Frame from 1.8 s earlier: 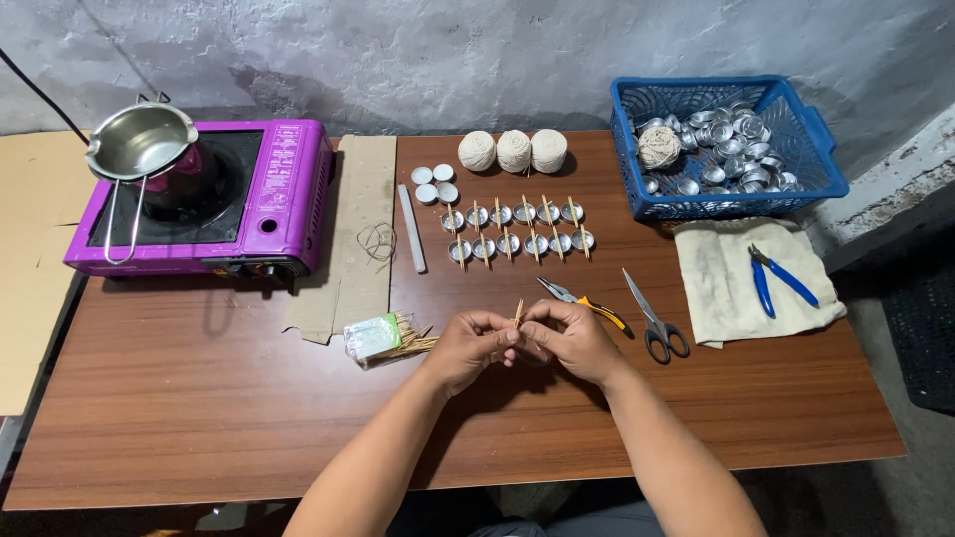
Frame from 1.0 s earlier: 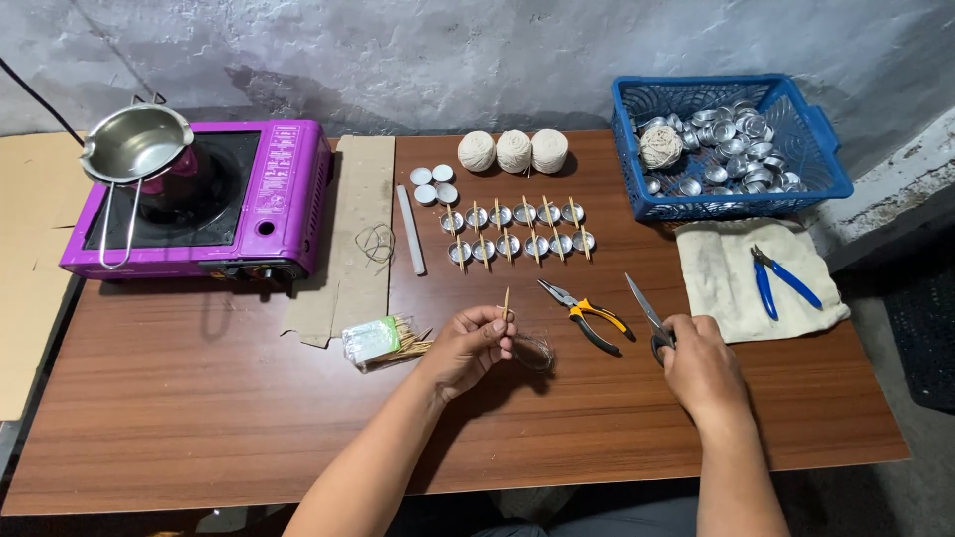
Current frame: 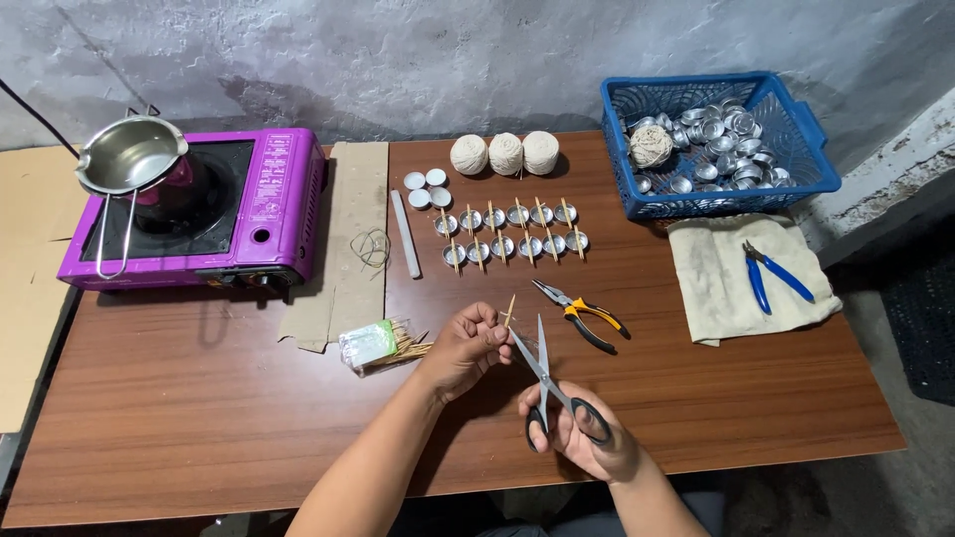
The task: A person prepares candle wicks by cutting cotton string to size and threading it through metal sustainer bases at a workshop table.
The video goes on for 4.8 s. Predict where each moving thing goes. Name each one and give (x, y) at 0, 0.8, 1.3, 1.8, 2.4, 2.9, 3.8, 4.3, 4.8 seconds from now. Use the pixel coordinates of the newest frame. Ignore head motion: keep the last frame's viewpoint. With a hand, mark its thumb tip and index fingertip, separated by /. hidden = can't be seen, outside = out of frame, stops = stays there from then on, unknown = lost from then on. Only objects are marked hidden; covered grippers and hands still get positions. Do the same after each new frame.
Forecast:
black-handled scissors: (546, 383) (543, 379) (540, 377) (538, 375) (664, 338) (668, 346) stops
toothpick holder with wick: (509, 315) (512, 315) (512, 315) (512, 315) (503, 307) (472, 289) stops
coil of thin wire: (532, 353) (539, 355) (538, 355) (541, 354) (531, 350) (623, 387) stops
yellow and black needle-nose pliers: (575, 309) (575, 309) (575, 309) (575, 309) (575, 309) (575, 309) (575, 309) (580, 312) (598, 308)
left hand: (504, 332)/(494, 327) (507, 333)/(494, 329) (507, 334)/(493, 331) (506, 334)/(493, 330) (504, 323)/(491, 314) (481, 302)/(463, 299) stops
right hand: (579, 412)/(527, 405) (554, 392)/(520, 380) (549, 390)/(517, 379) (544, 389)/(519, 378) (663, 366)/(669, 352) (627, 349)/(624, 327) (553, 377)/(545, 352) (574, 350)/(578, 321) (582, 313)/(581, 279)

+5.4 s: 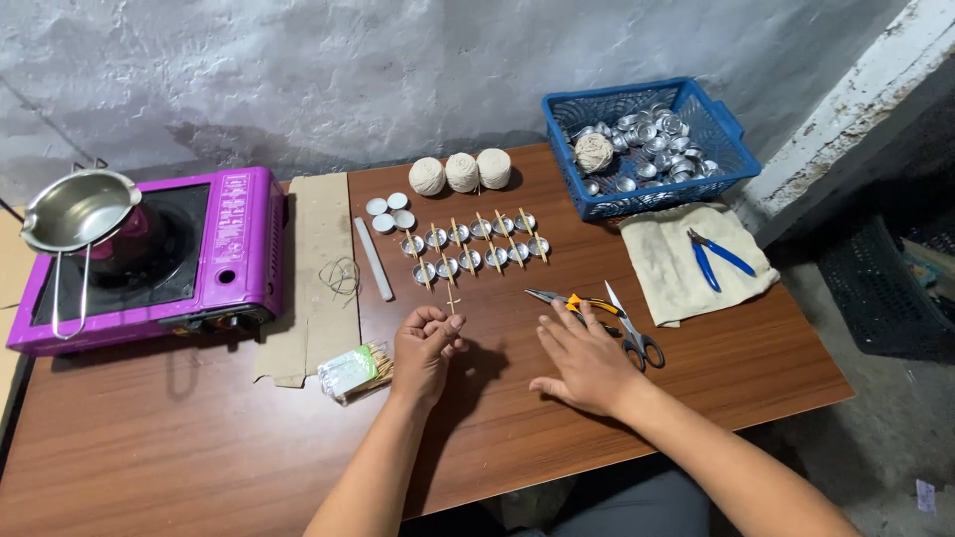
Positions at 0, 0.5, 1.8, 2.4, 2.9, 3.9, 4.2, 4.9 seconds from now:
toothpick holder with wick: (451, 303) (456, 307) (460, 310) (445, 304) (417, 290) stops
left hand: (459, 318)/(442, 318) (464, 322)/(445, 322) (467, 325)/(449, 330) (452, 322)/(437, 324) (429, 304)/(412, 311) stops
right hand: (523, 391)/(540, 335) (649, 181)/(648, 170) (639, 145)/(643, 123) (625, 119)/(630, 102) (446, 334)/(439, 314) (445, 356)/(445, 319) (437, 357)/(439, 315) (469, 356)/(459, 318)

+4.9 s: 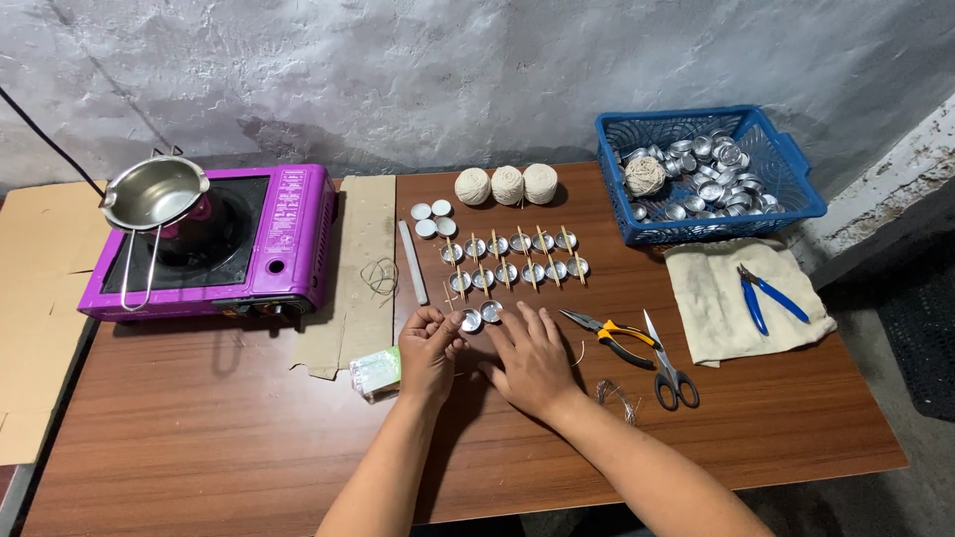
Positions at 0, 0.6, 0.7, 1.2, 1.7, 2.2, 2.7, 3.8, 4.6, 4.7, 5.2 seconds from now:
toothpick holder with wick: (449, 300) (449, 301) (453, 302) (481, 313) (483, 313) (481, 313) (481, 312) (462, 313) stops
left hand: (459, 313)/(442, 318) (460, 312)/(442, 317) (462, 310)/(447, 314) (486, 324)/(471, 323) (489, 323)/(477, 322) (489, 324)/(477, 320) (491, 326)/(476, 316) (433, 323)/(421, 323) (358, 301)/(353, 306) (365, 300)/(359, 310) (394, 314)/(388, 325)
right hand: (496, 369)/(490, 331) (465, 379)/(470, 338) (476, 363)/(479, 345) (479, 339)/(473, 340) (487, 342)/(484, 345) (487, 339)/(485, 344) (488, 336)/(486, 340) (464, 331)/(466, 334) (462, 373)/(459, 366) (456, 376)/(449, 360) (451, 375)/(451, 372)

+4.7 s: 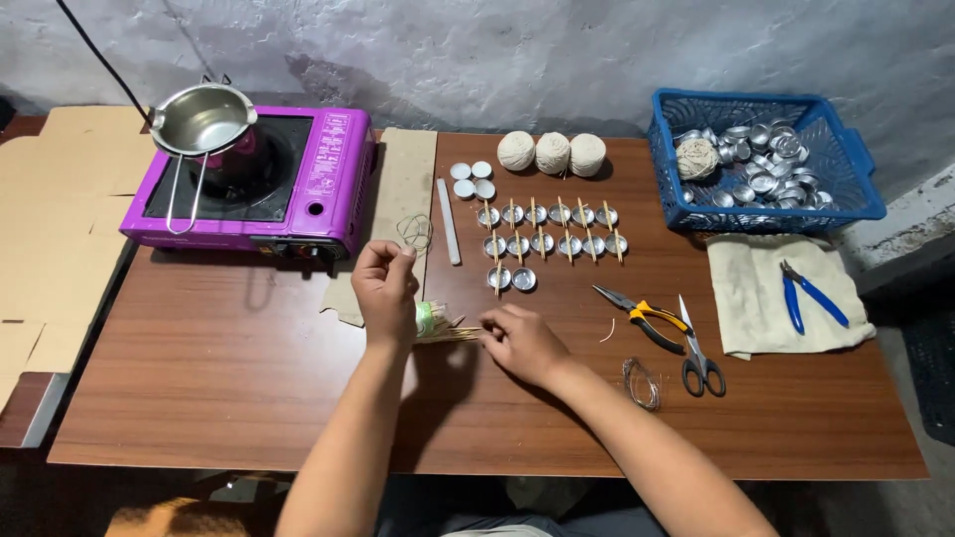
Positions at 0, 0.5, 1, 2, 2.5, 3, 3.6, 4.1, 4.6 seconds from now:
pair of wooden toothpicks: (466, 334) (464, 334) (479, 332) (493, 305) (482, 291) (507, 301) (507, 307) (507, 314) (512, 316)
left hand: (409, 250)/(403, 259) (435, 268)/(429, 279) (450, 276)/(444, 283) (451, 266)/(459, 268) (482, 284)/(480, 269) (513, 317)/(514, 277) (514, 328)/(499, 266) (497, 335)/(507, 312) (515, 328)/(514, 332)
right hand: (487, 338)/(481, 322) (481, 337)/(481, 334) (499, 336)/(500, 338) (501, 319)/(500, 316) (496, 317)/(493, 312) (513, 303)/(510, 294) (508, 312)/(507, 308) (510, 321)/(507, 316) (505, 322)/(506, 317)

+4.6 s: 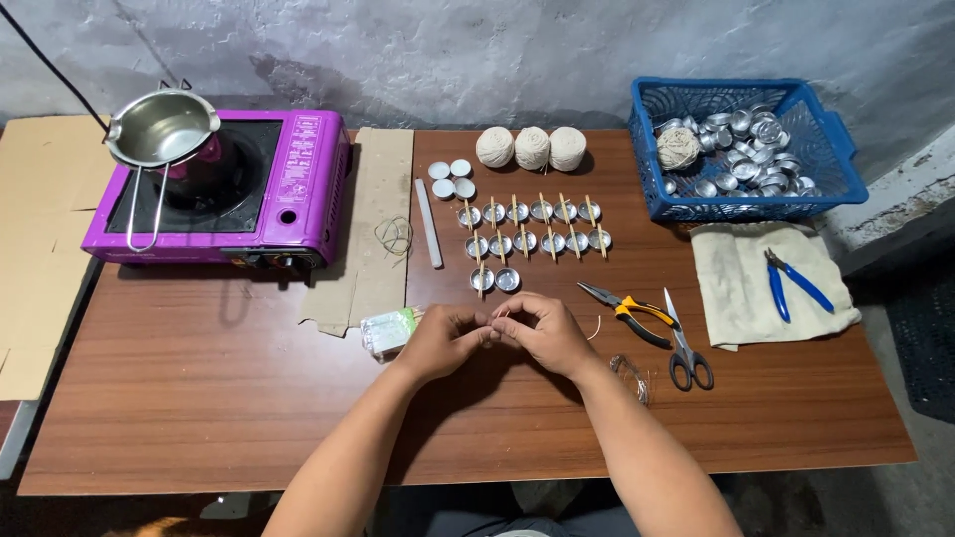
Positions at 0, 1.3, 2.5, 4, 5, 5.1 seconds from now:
pair of wooden toothpicks: (495, 321) (500, 313) (514, 326) (514, 334) (513, 324) (515, 326)
short piece of wick string: (597, 328) hidden (525, 313) (517, 325) stops
left hand: (499, 333)/(499, 337) (501, 327)/(505, 332) (515, 345)/(519, 330) (512, 352)/(512, 343) (512, 338)/(510, 332) (514, 339)/(512, 334)
right hand: (489, 327)/(489, 322) (597, 343)/(595, 338) (529, 317)/(530, 298) (523, 328)/(518, 311) (526, 331)/(531, 302) (524, 328)/(526, 303)

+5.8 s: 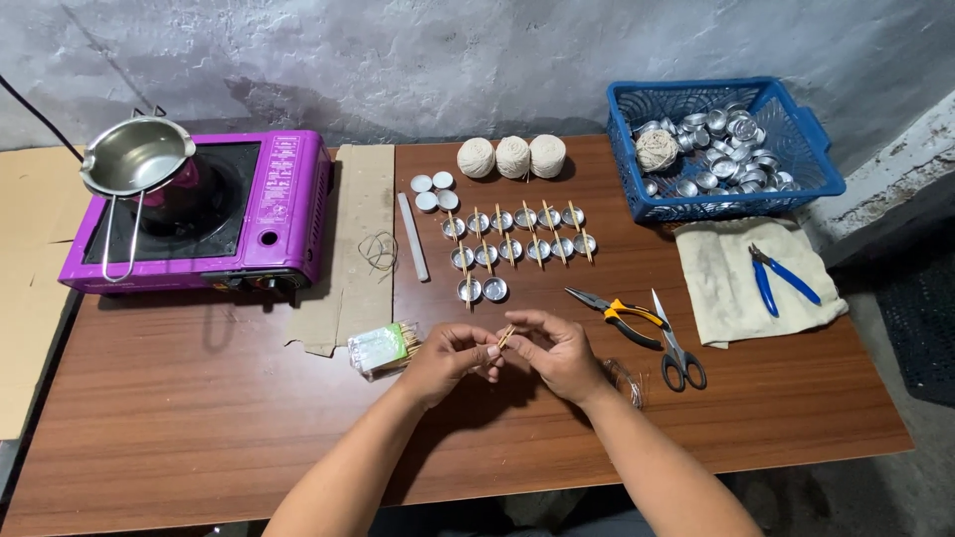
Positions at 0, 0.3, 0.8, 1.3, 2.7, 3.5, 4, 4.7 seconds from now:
left hand: (500, 349)/(502, 346) (502, 351)/(505, 348) (502, 344)/(507, 343) (507, 340)/(508, 338) (501, 337)/(507, 338) (509, 345)/(510, 348) (511, 345)/(516, 354) (518, 351)/(522, 341)

